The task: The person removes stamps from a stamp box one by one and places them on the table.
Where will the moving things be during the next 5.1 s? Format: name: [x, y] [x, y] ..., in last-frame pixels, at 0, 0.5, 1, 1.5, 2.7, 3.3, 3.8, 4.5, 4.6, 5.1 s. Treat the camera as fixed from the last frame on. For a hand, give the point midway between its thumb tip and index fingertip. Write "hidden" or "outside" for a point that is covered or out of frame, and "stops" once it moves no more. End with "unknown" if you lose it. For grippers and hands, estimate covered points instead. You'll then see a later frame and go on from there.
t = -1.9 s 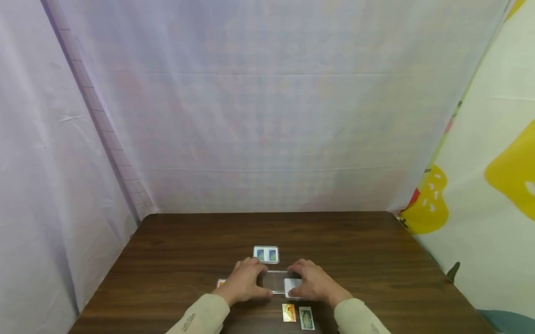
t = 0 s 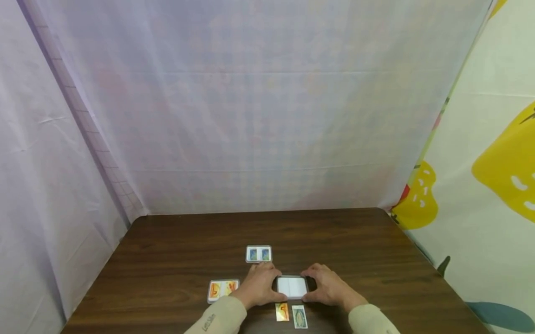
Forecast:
left hand: [292, 284] [291, 285] [291, 286] [290, 281] [254, 280] [236, 284] [224, 285] stops
right hand: [309, 284] [309, 285] [309, 285] [306, 281] [281, 273] [268, 278] [257, 282] [249, 285] stops

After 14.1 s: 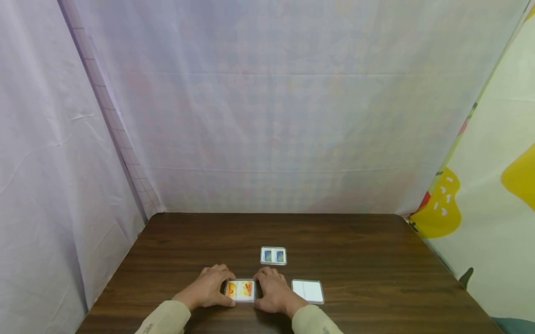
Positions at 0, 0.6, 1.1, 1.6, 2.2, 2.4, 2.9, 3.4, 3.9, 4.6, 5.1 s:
clear plastic box lid: [240, 289] [239, 287] [227, 283] [207, 276] [186, 283] [183, 285] stops
left hand: [245, 289] [243, 286] [232, 281] [212, 275] [192, 281] [190, 283] [188, 280] [199, 267] [214, 264] [232, 266] [237, 273]

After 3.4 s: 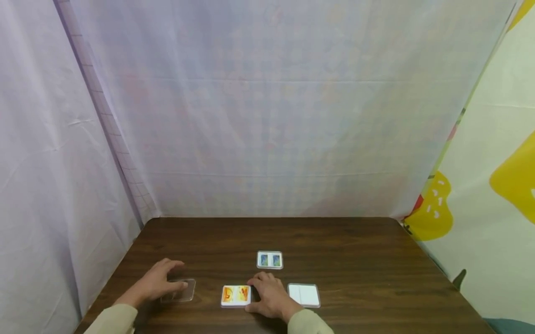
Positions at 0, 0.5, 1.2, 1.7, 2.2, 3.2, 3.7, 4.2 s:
left hand: [195, 272] [210, 268] [229, 270] [234, 277] [237, 283] stops

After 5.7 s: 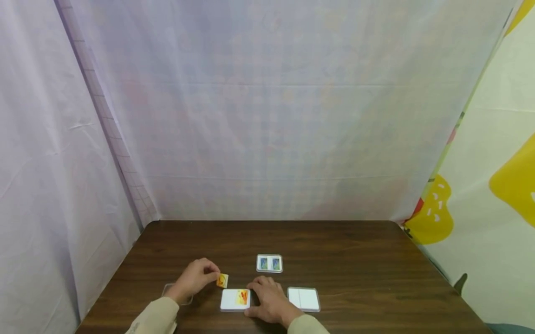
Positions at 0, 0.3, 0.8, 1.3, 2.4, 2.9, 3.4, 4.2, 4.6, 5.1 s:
left hand: [229, 272] [226, 268] [225, 268] [222, 267] [224, 266] [232, 268] [237, 272] [243, 279] [245, 283] [248, 285]

